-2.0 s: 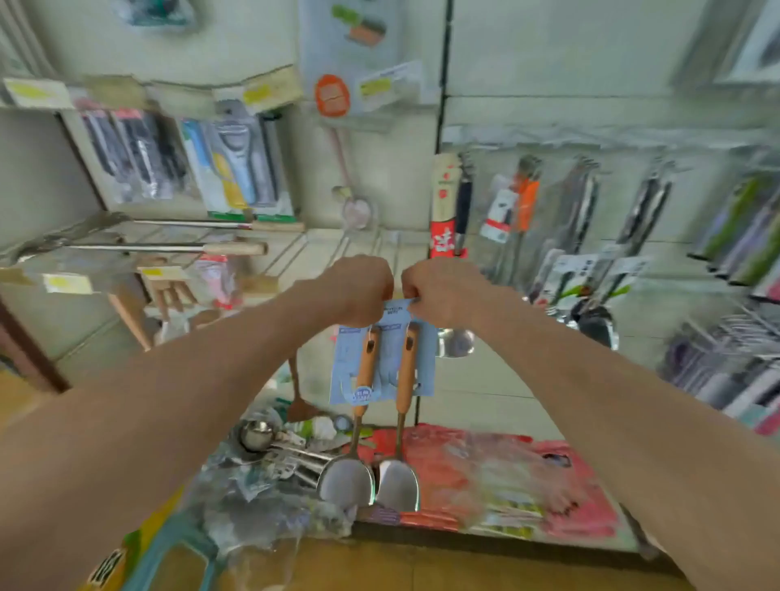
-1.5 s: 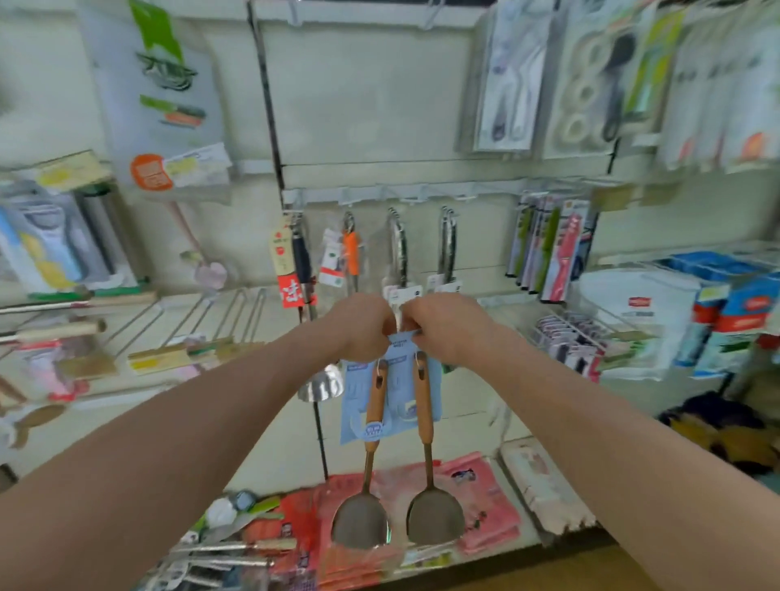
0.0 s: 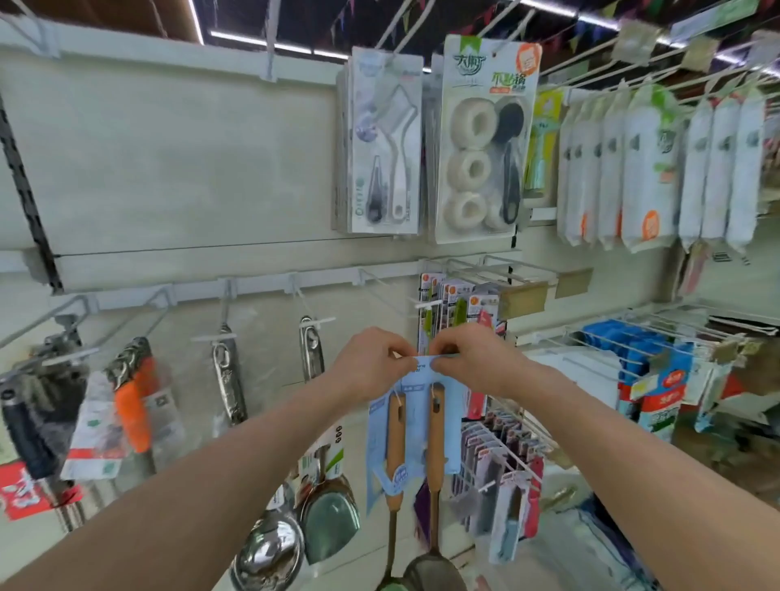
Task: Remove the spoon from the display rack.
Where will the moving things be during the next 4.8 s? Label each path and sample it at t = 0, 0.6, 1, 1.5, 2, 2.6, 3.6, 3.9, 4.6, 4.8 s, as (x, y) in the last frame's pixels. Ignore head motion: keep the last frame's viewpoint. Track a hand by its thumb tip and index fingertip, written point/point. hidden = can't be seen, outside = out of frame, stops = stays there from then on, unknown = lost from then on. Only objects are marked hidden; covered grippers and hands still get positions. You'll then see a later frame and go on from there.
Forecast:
wooden-handled spatula with blue card: (394, 487) (395, 451) (388, 450) (383, 451) (383, 456) (385, 491) (425, 449) (416, 435) (409, 421) (405, 419)
wooden-handled spatula with blue card: (435, 483) (420, 439) (415, 434) (412, 434) (398, 422) (408, 418) (407, 452) stops
left hand: (413, 353)/(413, 355) (408, 313)/(404, 320) (400, 307)/(398, 314) (387, 314)/(379, 326) (374, 342)/(378, 327) (392, 371)/(396, 366) (416, 323)/(410, 329) (413, 310)/(408, 314) (392, 320)/(390, 324) (391, 319)/(382, 320)
right hand: (432, 356)/(427, 357) (423, 318)/(425, 324) (418, 309)/(406, 308) (414, 313)/(431, 323) (402, 319)/(403, 321) (431, 327)/(417, 298) (417, 320)/(430, 333) (415, 307)/(414, 319) (410, 314)/(418, 322) (409, 317)/(411, 321)

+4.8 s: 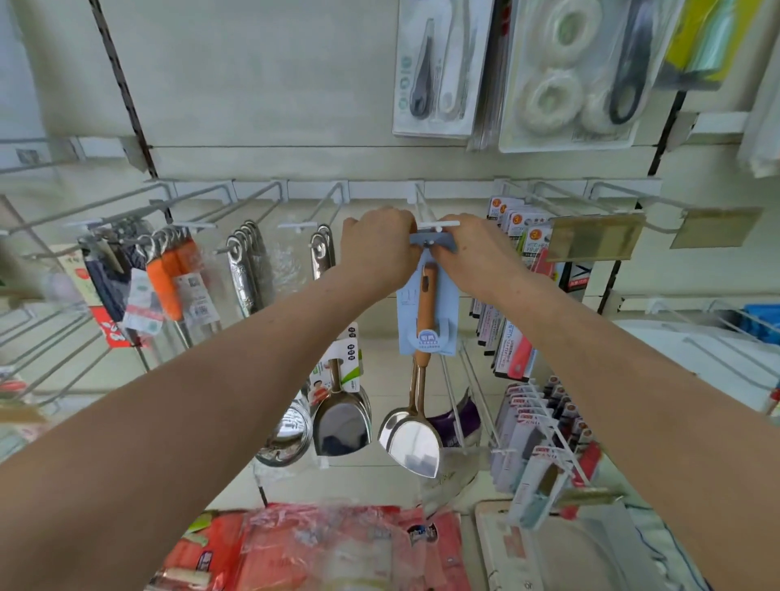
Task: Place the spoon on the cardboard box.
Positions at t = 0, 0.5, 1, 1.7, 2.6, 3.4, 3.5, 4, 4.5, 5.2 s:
left hand: (412, 237)/(404, 237) (359, 299)/(357, 272) (149, 462)/(141, 414) outside outside unknown
right hand: (437, 239)/(440, 244) (438, 278)/(469, 271) (214, 431)/(242, 407) outside outside outside outside outside outside outside

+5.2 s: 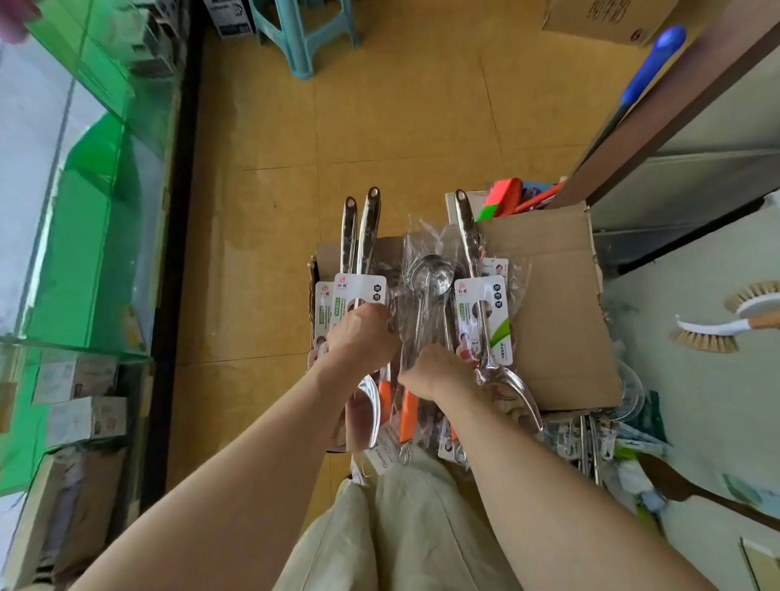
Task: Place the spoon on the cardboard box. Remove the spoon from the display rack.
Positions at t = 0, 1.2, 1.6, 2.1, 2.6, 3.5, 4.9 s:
orange-handled ladle in plastic wrap: (447, 335) (447, 362) (448, 362) (440, 370) (439, 376) outside hidden
orange-handled ladle in plastic wrap: (418, 353) (428, 367) (426, 371) (417, 366) (404, 373) (577, 585) hidden
left hand: (384, 329)/(390, 322) (433, 430)/(435, 432) (426, 435)/(431, 435) (415, 420)/(418, 428) (376, 331)/(381, 353) outside unknown
right hand: (409, 376)/(421, 384) (469, 425)/(466, 437) (458, 443)/(463, 450) (431, 449)/(434, 469) (461, 384)/(442, 400) outside unknown

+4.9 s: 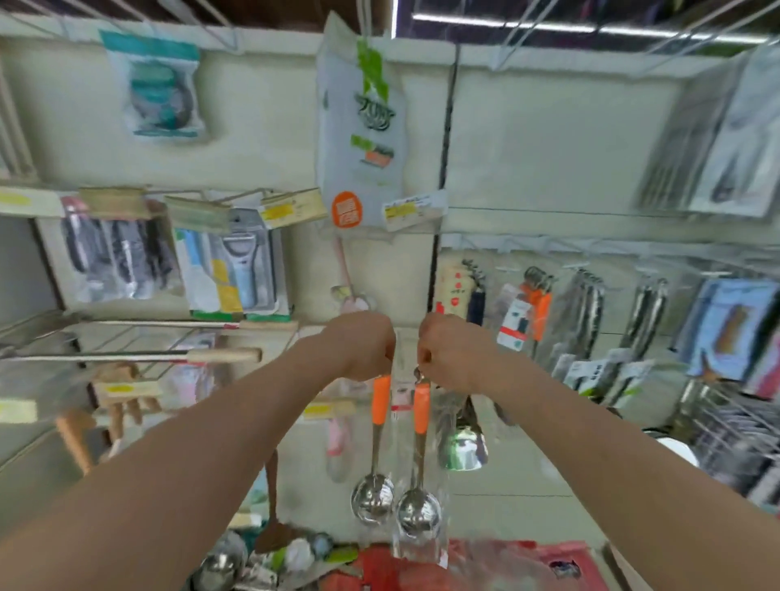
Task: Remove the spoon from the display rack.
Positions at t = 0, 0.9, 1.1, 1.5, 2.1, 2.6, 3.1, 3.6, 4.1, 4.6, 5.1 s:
orange-handled ladle in plastic wrap: (419, 453) (695, 351) (711, 352) (725, 329) (680, 324) (669, 308) (667, 336) stops
orange-handled ladle in plastic wrap: (377, 439) (544, 386) (539, 389) (513, 380) (513, 369) (511, 364) (524, 388) (551, 389) (554, 383) (570, 366) (543, 361)
left hand: (386, 356)/(384, 360) (555, 294)/(552, 307) (553, 295)/(559, 306) (572, 298)/(564, 306) (555, 284)/(553, 290) (545, 281)/(547, 295) (539, 314)/(549, 312) (564, 313)/(557, 306) (564, 311)/(556, 306) (555, 291)/(554, 290) (542, 286)/(546, 284)
right hand: (417, 358)/(420, 357) (562, 297)/(550, 302) (574, 298)/(565, 305) (568, 286)/(567, 286) (558, 279)/(546, 278) (560, 281)/(547, 286) (560, 291)/(558, 278) (568, 301)/(565, 310) (565, 307)/(553, 311) (557, 288)/(557, 292) (548, 285)/(550, 290)

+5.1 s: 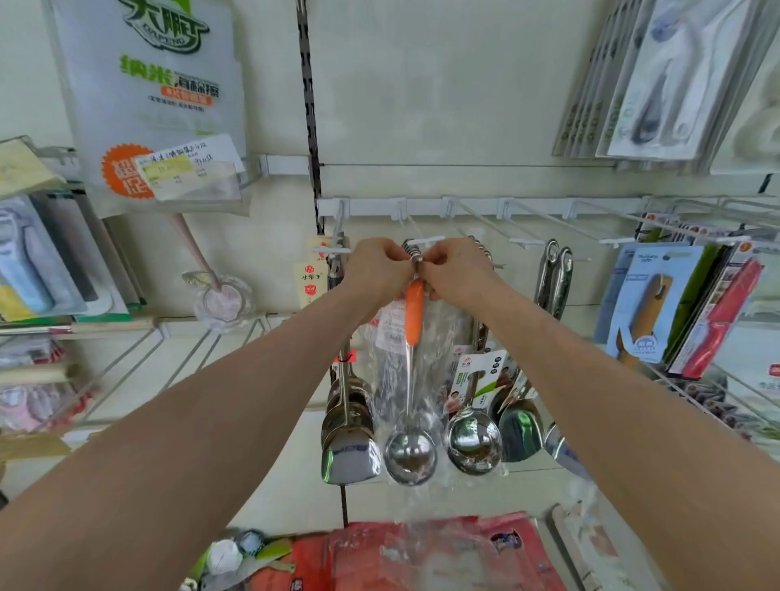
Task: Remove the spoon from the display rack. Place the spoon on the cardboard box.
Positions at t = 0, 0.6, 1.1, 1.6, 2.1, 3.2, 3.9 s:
orange-handled ladle in plastic wrap: (411, 363) (412, 345) (409, 355) (409, 355) hidden hidden hidden
left hand: (409, 265)/(411, 263) (406, 264)/(402, 269) (367, 304)/(355, 291) (163, 401)/(158, 380) outside unknown
right hand: (418, 263)/(416, 270) (427, 263)/(426, 274) (422, 308)/(418, 278) (243, 413)/(251, 399) outside outside outside

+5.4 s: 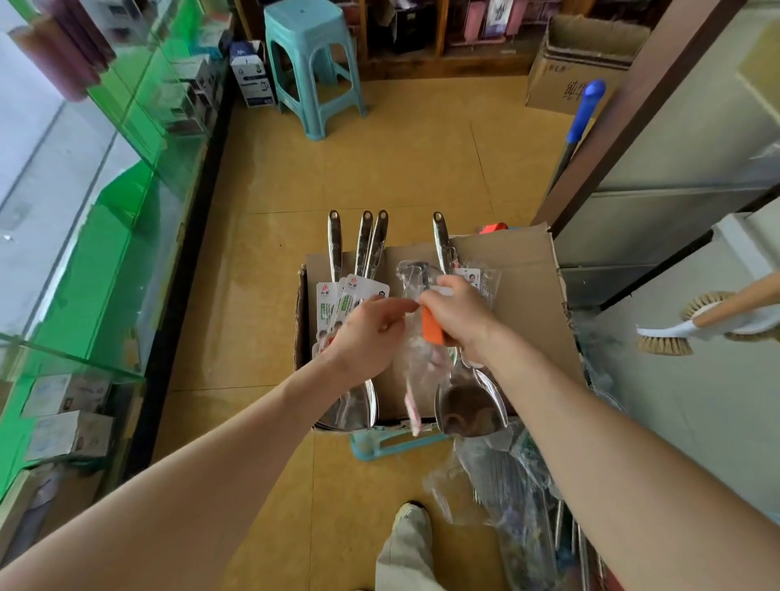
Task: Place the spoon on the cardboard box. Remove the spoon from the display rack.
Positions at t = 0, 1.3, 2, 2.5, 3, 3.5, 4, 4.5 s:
orange-handled ladle in plastic wrap: (429, 327) (413, 238) (432, 261) (512, 316) (741, 552) hidden hidden hidden
steel spatula with white and green label: (458, 341) (449, 332) (483, 307) (562, 399) outside hidden hidden hidden
left hand: (397, 318)/(420, 302) (427, 172)/(417, 199) (460, 205)/(463, 204) (603, 222)/(612, 224) outside unknown
right hand: (419, 292)/(427, 281) (444, 260)/(442, 252) (471, 205)/(476, 214) (610, 271)/(627, 271) outside unknown

